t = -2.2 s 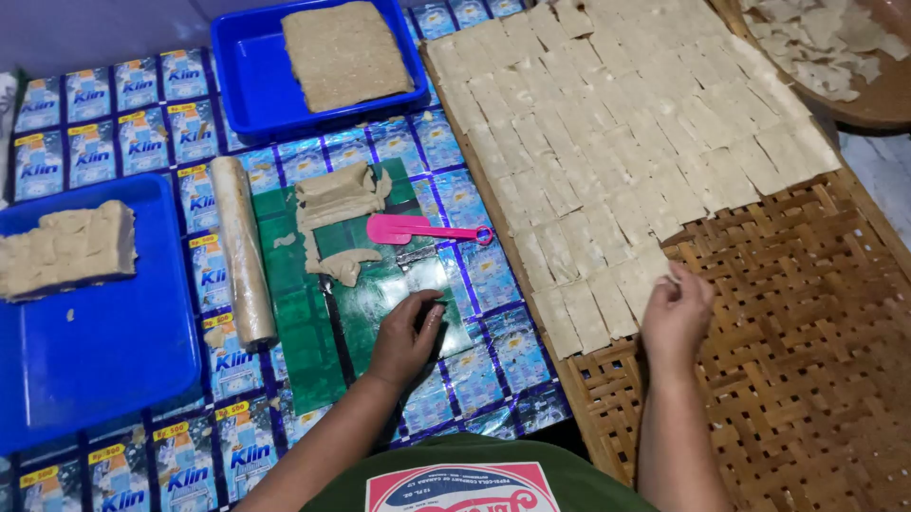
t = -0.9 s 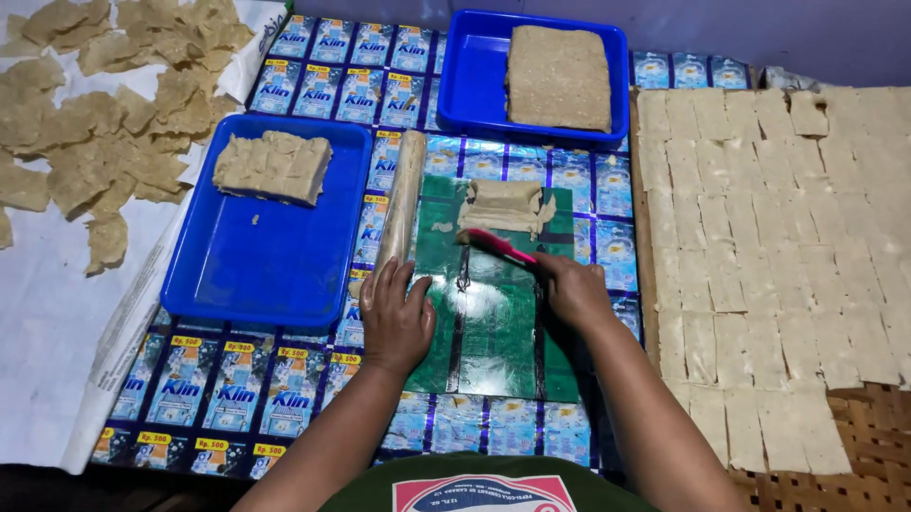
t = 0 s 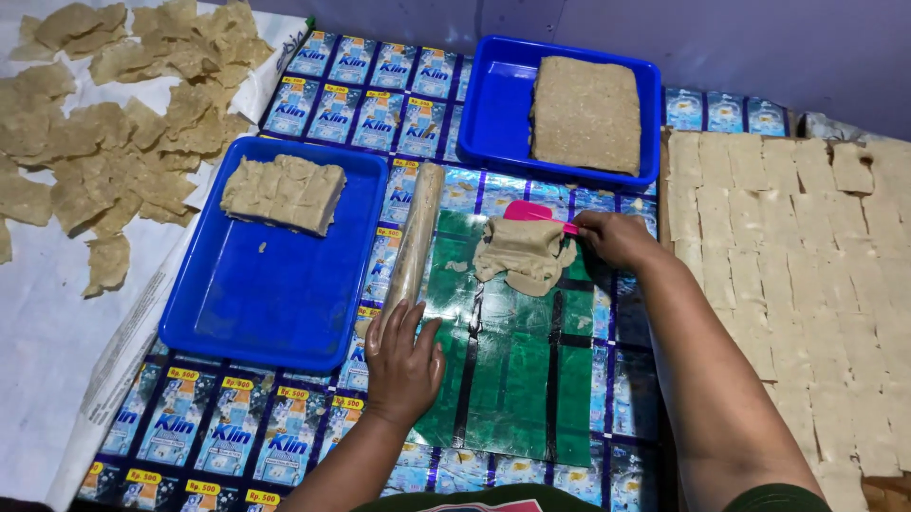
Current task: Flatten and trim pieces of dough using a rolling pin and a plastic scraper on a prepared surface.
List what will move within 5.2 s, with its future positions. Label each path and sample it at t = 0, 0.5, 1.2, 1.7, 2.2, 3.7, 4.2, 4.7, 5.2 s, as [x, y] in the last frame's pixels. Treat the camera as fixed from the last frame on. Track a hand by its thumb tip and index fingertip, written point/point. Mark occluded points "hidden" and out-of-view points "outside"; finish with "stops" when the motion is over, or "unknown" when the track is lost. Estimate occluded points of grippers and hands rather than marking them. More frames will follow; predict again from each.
pink plastic scraper: [558, 223] [546, 286] [531, 298] [562, 292] [465, 368] [472, 376] stops
plastic-wrapped rolling pin: [411, 247] [411, 247] [411, 247] [411, 247] [420, 242] [525, 280] [521, 288] [521, 297] [521, 308]
small lump of beige dough: [522, 250] [523, 271] [520, 287] [513, 287] [521, 286] stops
left hand: [434, 342]/[438, 321] [434, 344]/[436, 322] [436, 352]/[437, 330] [437, 357]/[433, 326] [422, 301]/[394, 257] [510, 285]/[482, 265] [484, 258]/[469, 265] [484, 268]/[480, 244] [484, 295]/[482, 259]
right hand: [585, 230]/[578, 230] [575, 306]/[545, 287] [538, 355]/[532, 309] [563, 349]/[565, 305] [477, 406]/[464, 379] [586, 245]/[590, 268] [575, 261]/[579, 279] [576, 270]/[585, 245] [569, 294]/[582, 264]

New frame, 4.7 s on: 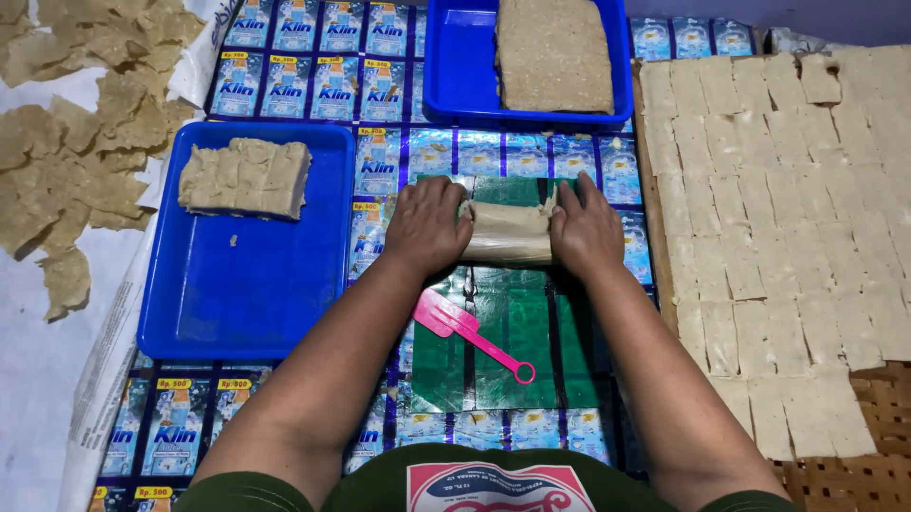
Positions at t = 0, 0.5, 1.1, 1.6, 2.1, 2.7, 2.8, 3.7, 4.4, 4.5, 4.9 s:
pink plastic scraper: [470, 333] [470, 333] [470, 333] [470, 333] [470, 333] [470, 333] [470, 333] [470, 333] [453, 325] [446, 326] [509, 329]
plastic-wrapped rolling pin: [507, 247] [507, 259] [507, 225] [506, 254] [516, 216] [511, 232] [508, 235] [509, 285] [489, 231] [465, 207] [382, 231]
left hand: [467, 221]/[459, 197] [471, 246]/[464, 211] [468, 169]/[456, 130] [471, 234]/[458, 202] [472, 196]/[457, 204] [460, 211]/[456, 185] [461, 212]/[457, 179] [464, 311]/[464, 268] [456, 278]/[429, 248] [439, 275]/[410, 248] [401, 298]/[367, 263]
right hand: [558, 211]/[563, 186] [554, 236]/[562, 205] [556, 165]/[574, 135] [550, 225]/[556, 202] [567, 181]/[579, 198] [565, 213]/[576, 210] [558, 205]/[568, 182] [547, 299]/[576, 256] [451, 347]/[462, 316] [449, 357]/[457, 330] [510, 361]/[520, 353]

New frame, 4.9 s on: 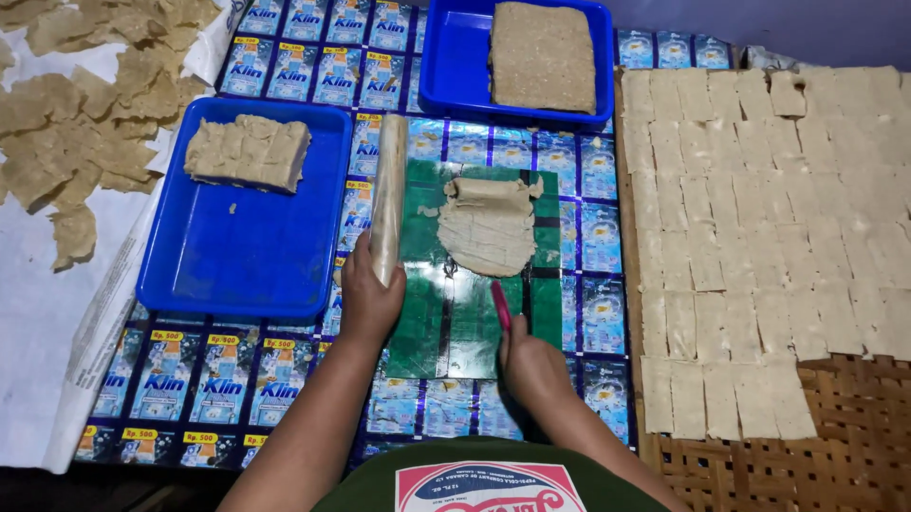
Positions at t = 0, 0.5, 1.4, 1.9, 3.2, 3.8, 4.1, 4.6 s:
pink plastic scraper: [504, 313] [531, 296] [523, 247] [470, 289] [566, 257] [531, 258] [494, 257] [565, 233]
plastic-wrapped rolling pin: [387, 202] [400, 211] stops
right hand: [503, 339]/[513, 333] [528, 319]/[537, 319] [515, 261]/[529, 257] [464, 305]/[473, 299] [577, 261]/[572, 263] [539, 267]/[535, 261] [499, 262]/[498, 261] [575, 240]/[568, 240]

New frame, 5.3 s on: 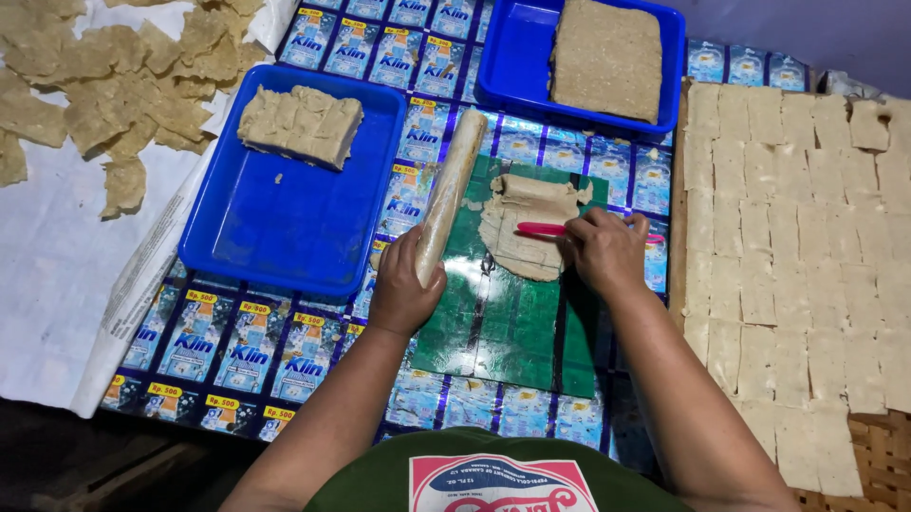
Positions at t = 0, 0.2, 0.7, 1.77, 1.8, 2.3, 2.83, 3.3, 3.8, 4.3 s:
pink plastic scraper: [564, 232] [540, 227] [625, 280] [560, 303] [554, 302] [519, 310] [593, 273] [602, 259] [603, 295] [606, 283]
thin rectangular dough strip: hidden hidden [530, 247] [530, 247] [530, 247] [530, 247] [541, 248] [542, 232] [514, 212] [600, 298]
left hand: [439, 266]/[421, 227] [437, 266]/[421, 226] [438, 266]/[420, 227] [441, 266]/[423, 226] [441, 266]/[423, 226] [442, 266]/[425, 229] [533, 286]/[525, 239] [537, 239]/[543, 226] [527, 203]/[522, 199] [591, 274]/[595, 280]
right hand: [571, 242]/[570, 236] [545, 238]/[547, 231] [629, 296]/[619, 270] [566, 320]/[570, 323] [560, 323]/[565, 322] [545, 339]/[535, 319] [597, 281]/[594, 276] [611, 260]/[608, 261] [589, 264]/[579, 245] [661, 309]/[639, 290]

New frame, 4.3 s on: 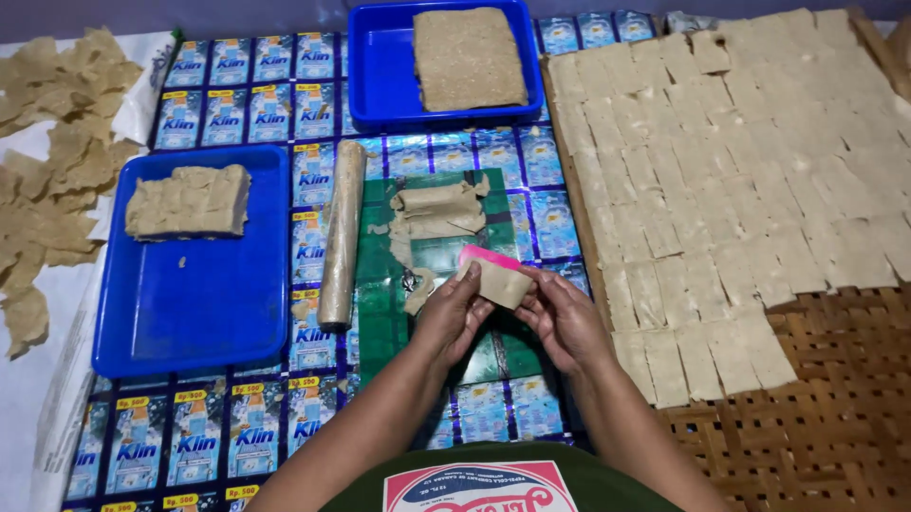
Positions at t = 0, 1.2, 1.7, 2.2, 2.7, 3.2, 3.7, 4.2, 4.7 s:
pink plastic scraper: [510, 265] [510, 265] [510, 265] [521, 268] [520, 254] [479, 232] [474, 247] [411, 269] [455, 241]
thin rectangular dough strip: [498, 283] [795, 316] [792, 334] stops
left hand: [476, 265]/[486, 269] [513, 332]/[522, 322] [509, 332]/[520, 323] [462, 327]/[466, 310] [429, 328]/[402, 293] [430, 331]/[398, 294] [397, 323]/[374, 287] stops
right hand: [543, 277]/[522, 266] [839, 349]/[833, 339] [843, 360]/[852, 346] [550, 309]/[557, 281] [530, 286]/[530, 287] [493, 283]/[488, 246] [508, 278]/[494, 263] [430, 318]/[422, 278] [470, 268]/[465, 252]

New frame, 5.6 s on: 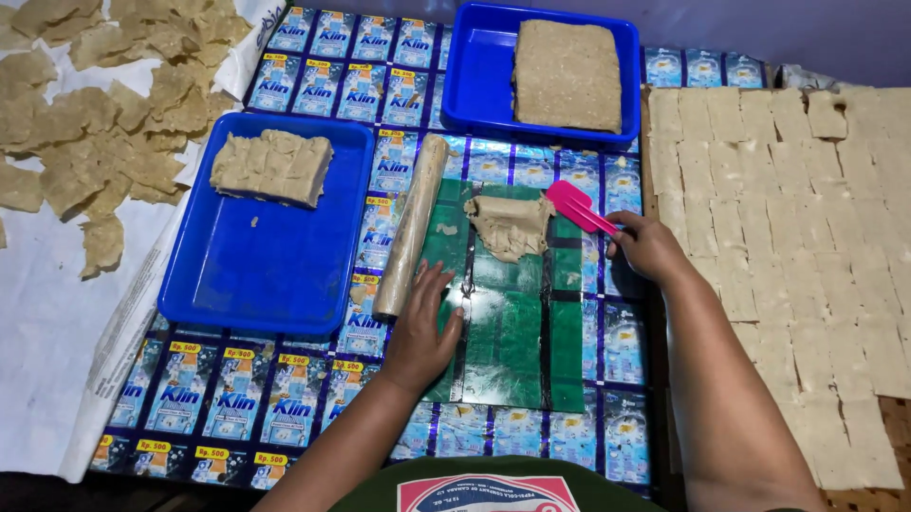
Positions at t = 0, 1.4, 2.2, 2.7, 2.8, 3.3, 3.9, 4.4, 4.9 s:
pink plastic scraper: [591, 218] [502, 257] [551, 249] [488, 338] stops
plastic-wrapped rolling pin: [411, 225] [411, 225] [408, 215] [481, 251] [494, 253] [503, 239] [503, 228] [500, 236] [504, 237]
left hand: [459, 310]/[452, 273] [462, 310]/[458, 275] [412, 279]/[383, 235] [432, 296]/[437, 247] [454, 286]/[464, 242] [467, 209]/[448, 221] [466, 174]/[444, 198] [459, 193]/[439, 216] [459, 196]/[442, 216]
right hand: [617, 238]/[605, 223] [534, 291]/[507, 266] [581, 298]/[562, 264] [584, 251]/[585, 233] [573, 230]/[576, 216] [555, 209]/[565, 222] [567, 199]/[577, 225] [553, 202]/[566, 225] [555, 202]/[562, 212]

